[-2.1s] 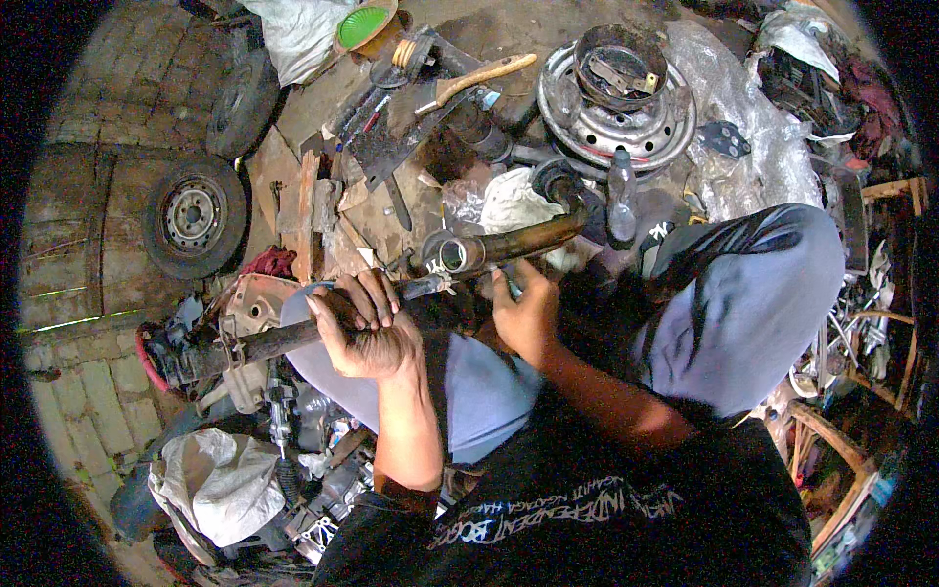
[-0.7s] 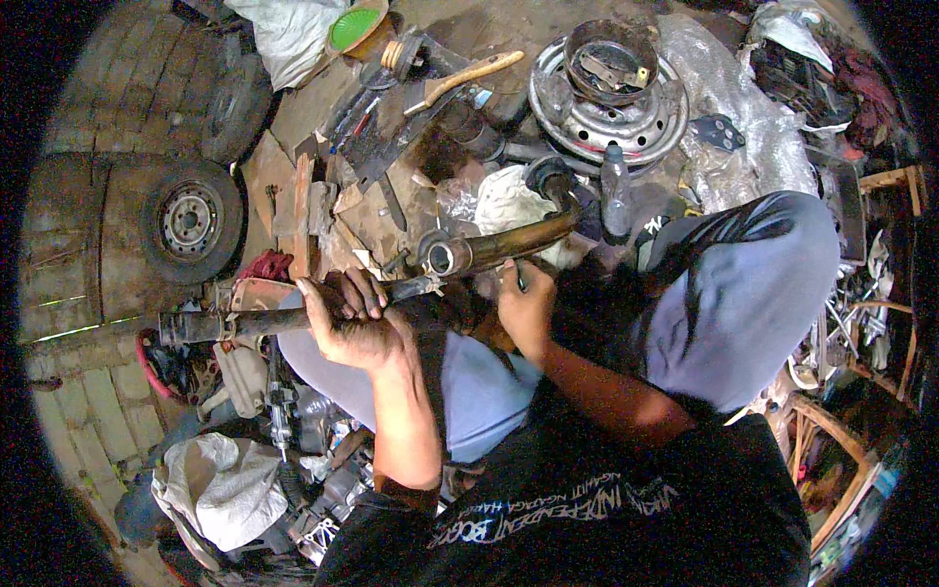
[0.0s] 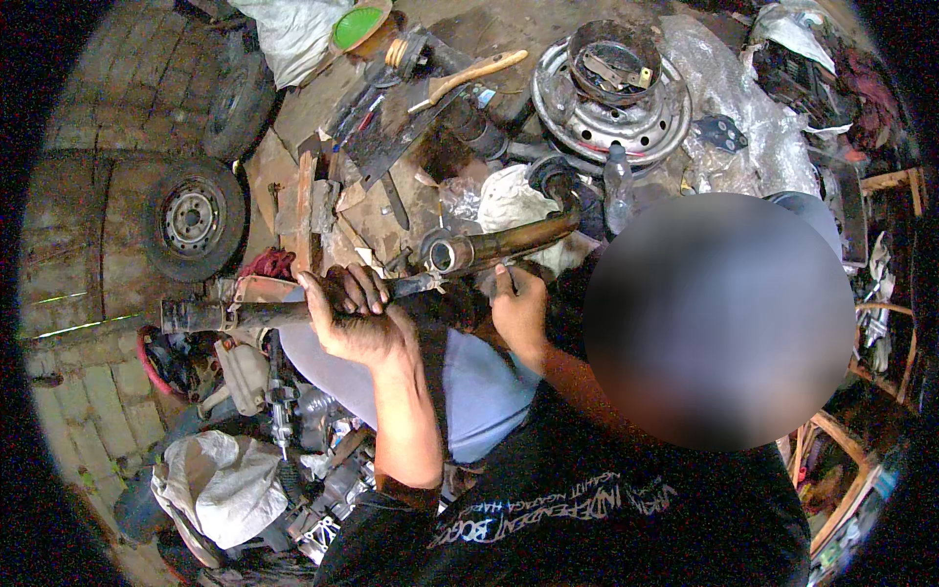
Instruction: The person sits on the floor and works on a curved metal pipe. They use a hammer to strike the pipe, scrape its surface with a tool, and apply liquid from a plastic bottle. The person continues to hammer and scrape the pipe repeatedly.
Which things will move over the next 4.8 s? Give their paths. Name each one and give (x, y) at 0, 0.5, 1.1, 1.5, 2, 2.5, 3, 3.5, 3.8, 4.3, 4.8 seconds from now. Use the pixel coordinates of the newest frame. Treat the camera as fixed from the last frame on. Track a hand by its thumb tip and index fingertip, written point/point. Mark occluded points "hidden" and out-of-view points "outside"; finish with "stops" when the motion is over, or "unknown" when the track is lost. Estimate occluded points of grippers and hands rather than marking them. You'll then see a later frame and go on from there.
curved metal pipe with rubber hoses: (433, 273) (441, 268) (429, 266) (427, 263) (427, 263) (434, 266) (436, 270) (424, 264) (400, 271) (412, 275) (418, 270)
small blue-handled scraper tool: (511, 279) (478, 294) (539, 265) (533, 280) (520, 279) (522, 271) (498, 281) (501, 270) (531, 283) (486, 258) (473, 247)
left hand: (295, 276)/(344, 307) (302, 278)/(348, 298) (278, 265)/(325, 297) (279, 256)/(321, 294) (277, 255)/(320, 288) (288, 255)/(330, 294) (301, 263)/(334, 259) (276, 263)/(306, 274) (254, 317)/(314, 324) (268, 313)/(328, 319) (268, 307)/(328, 318)
right hand: (494, 267)/(488, 285) (464, 281)/(458, 296) (526, 257)/(524, 265) (527, 267)/(525, 272) (520, 262)/(517, 266) (510, 259)/(507, 270) (481, 269)/(481, 288) (483, 265)/(489, 272) (517, 292)/(521, 283) (491, 256)/(494, 251) (469, 248)/(472, 243)

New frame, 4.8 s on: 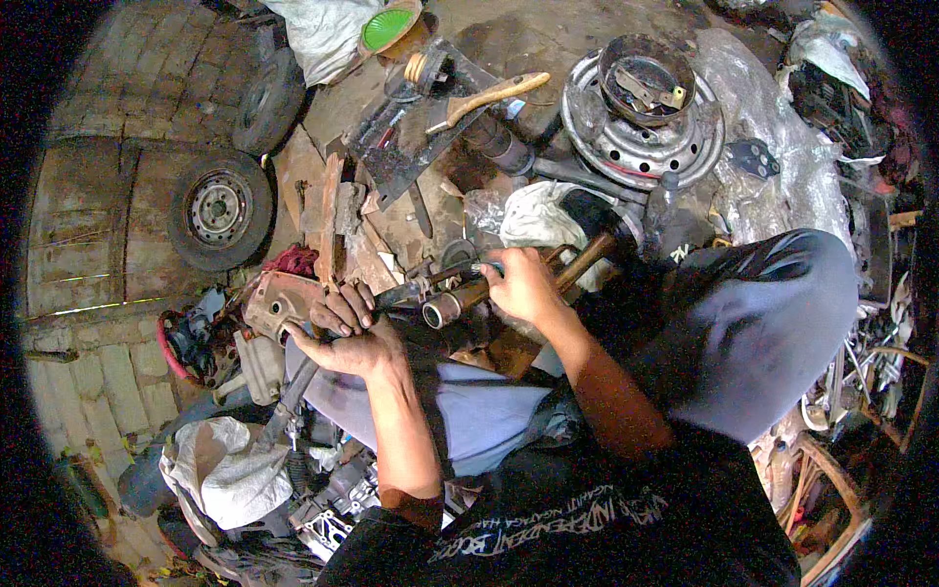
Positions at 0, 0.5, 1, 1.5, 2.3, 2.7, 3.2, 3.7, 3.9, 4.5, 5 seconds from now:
small blue-handled scraper tool: (489, 269) (477, 273) (484, 274) (498, 268) (475, 277) (501, 264) (498, 268) (510, 267) (494, 266) (499, 262) (488, 269)
left hand: (280, 325)/(337, 338) (283, 330)/(341, 344) (285, 328)/(342, 345) (286, 320)/(343, 341) (289, 326)/(347, 343) (289, 324)/(348, 340) (289, 321)/(349, 342) stops
right hand: (484, 270)/(488, 264) (476, 269)/(481, 264) (476, 275)/(481, 269) (479, 267)/(486, 265) (472, 273)/(478, 266) (496, 264)/(500, 256) (507, 271)/(504, 263) (513, 272)/(511, 264) (496, 268)/(499, 259) (491, 266)/(499, 252) (481, 266)/(491, 258)

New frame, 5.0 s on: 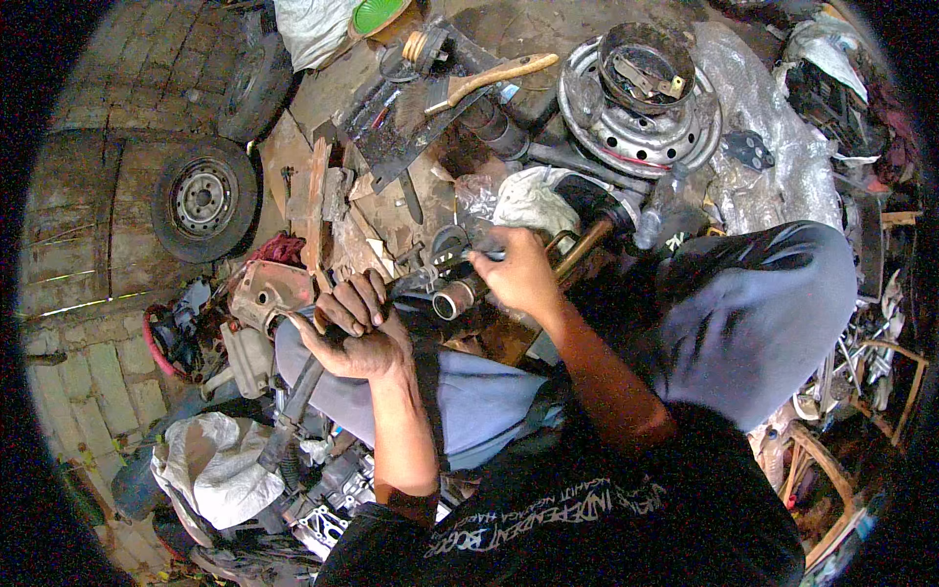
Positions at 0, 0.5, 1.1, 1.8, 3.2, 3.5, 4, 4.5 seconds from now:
small blue-handled scraper tool: (486, 254) (493, 250) (488, 254) (483, 259) (492, 254) (508, 249) (508, 247) (514, 256)
right hand: (479, 251)/(489, 243) (477, 249)/(483, 241) (472, 253)/(477, 246) (473, 257)/(480, 247) (481, 255)/(487, 242) (502, 254)/(515, 243) (496, 247)/(510, 242) (512, 257)/(521, 248)

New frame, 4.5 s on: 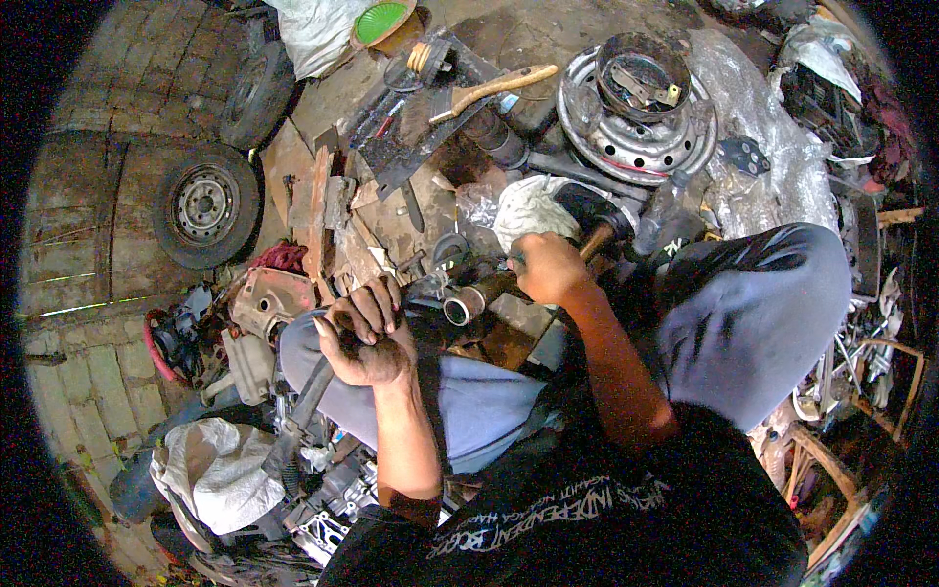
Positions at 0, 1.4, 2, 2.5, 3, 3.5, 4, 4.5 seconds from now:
small blue-handled scraper tool: (515, 263) (494, 263) (511, 254) (507, 253) (506, 251) (503, 253) (509, 259) (496, 266)
right hand: (513, 264)/(521, 255) (478, 267)/(485, 263) (498, 254)/(504, 252) (497, 252)/(506, 250) (501, 250)/(507, 248) (496, 248)/(505, 247) (498, 255)/(509, 254) (493, 259)/(503, 255)

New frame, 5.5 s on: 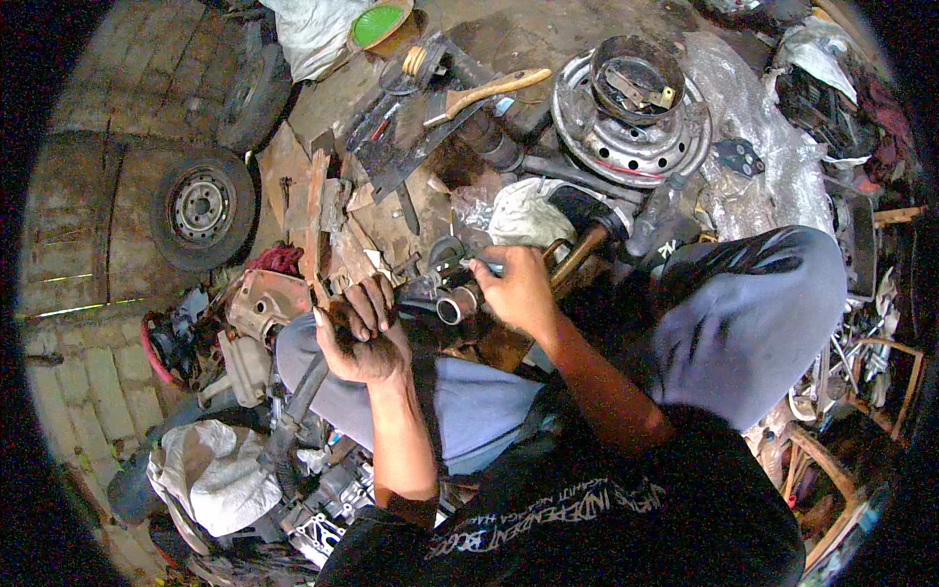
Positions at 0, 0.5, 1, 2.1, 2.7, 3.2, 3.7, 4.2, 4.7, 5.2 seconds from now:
curved metal pipe with rubber hoses: (437, 293) (422, 283) (405, 281) (413, 284) (421, 290) (420, 289) (422, 290) (407, 297) (394, 310) (415, 326)
small blue-handled scraper tool: (487, 267) (521, 243) (519, 243) (497, 258) (473, 281) (503, 264) (481, 275) (529, 237) (494, 267) (503, 310)
left hand: (311, 309)/(360, 340) (298, 283)/(322, 298) (252, 325)/(301, 347) (242, 347)/(303, 351) (247, 354)/(309, 361) (252, 352)/(316, 357) (252, 352)/(316, 360) (237, 374)/(279, 349) (227, 368)/(252, 304) (237, 406)/(281, 359)
right hand: (481, 263)/(489, 255) (507, 239)/(513, 238) (503, 237)/(507, 237) (484, 248)/(489, 251) (467, 271)/(474, 270) (485, 255)/(490, 256) (471, 267)/(477, 267) (510, 228)/(512, 228) (479, 260)/(486, 265) (488, 303)/(497, 310)

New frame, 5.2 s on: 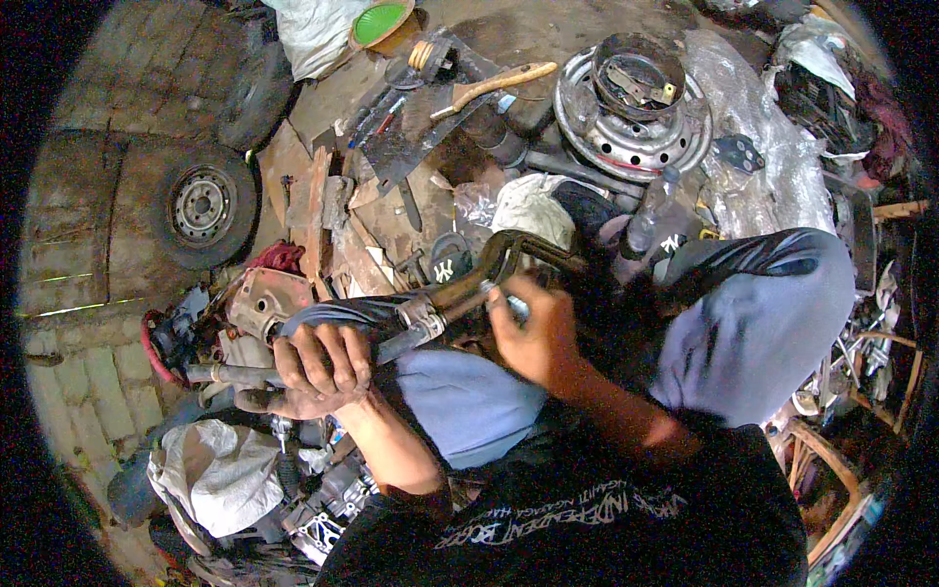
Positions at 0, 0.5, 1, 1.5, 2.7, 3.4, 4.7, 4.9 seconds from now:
curved metal pipe with rubber hoses: (421, 318) (431, 330) (446, 336) (449, 340) (429, 310) (435, 298) (423, 281) (418, 280)
small blue-handled scraper tool: (509, 302) (504, 331) (516, 298) (501, 289) (539, 275) (503, 282) (565, 246) (572, 238)
left hand: (239, 401)/(285, 354) (226, 374)/(304, 380) (258, 421)/(323, 405) (254, 416)/(326, 406) (243, 372)/(309, 366) (244, 364)/(323, 370) (255, 314)/(309, 340) (259, 308)/(304, 336)
right hand: (494, 295)/(503, 302) (493, 317)/(499, 318) (506, 299)/(514, 278) (491, 299)/(499, 286) (527, 269)/(536, 261) (495, 271)/(505, 267) (547, 234)/(563, 230) (556, 232)/(569, 227)

